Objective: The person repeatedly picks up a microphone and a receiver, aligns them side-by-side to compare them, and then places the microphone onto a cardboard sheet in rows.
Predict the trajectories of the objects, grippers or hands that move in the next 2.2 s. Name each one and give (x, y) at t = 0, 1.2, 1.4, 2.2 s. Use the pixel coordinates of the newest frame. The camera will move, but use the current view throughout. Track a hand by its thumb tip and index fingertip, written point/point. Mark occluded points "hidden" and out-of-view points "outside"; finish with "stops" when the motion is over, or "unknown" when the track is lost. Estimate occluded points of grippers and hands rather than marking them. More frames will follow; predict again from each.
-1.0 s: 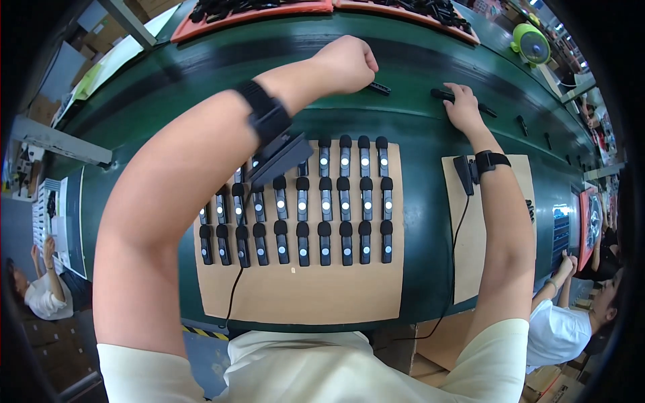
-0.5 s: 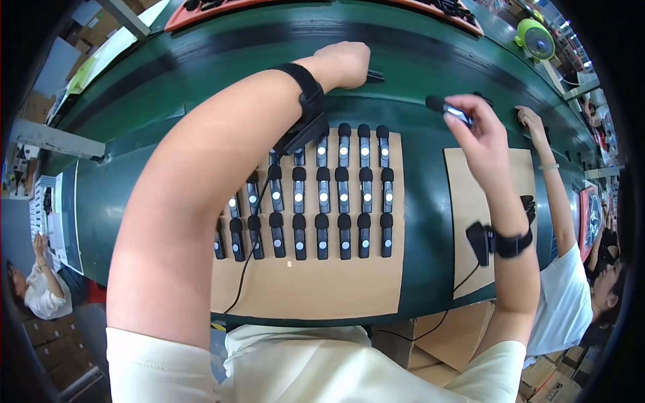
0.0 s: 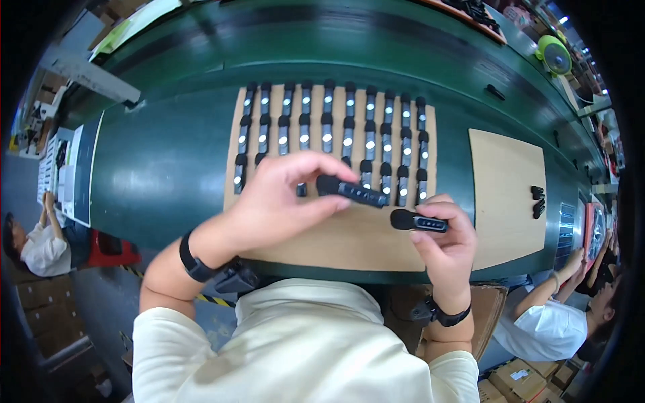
small black microphone with foam tip: (353, 191) (293, 250) (296, 250) (252, 240)
small black microphone with foam tip: (419, 222) (352, 253) (359, 251) (269, 243)
left hand: (338, 205)/(350, 182) (290, 258)/(288, 241) (288, 257)/(295, 245) (247, 246)/(243, 232)
right hand: (408, 233)/(418, 210) (350, 262)/(354, 246) (358, 260)/(364, 241) (280, 250)/(269, 235)

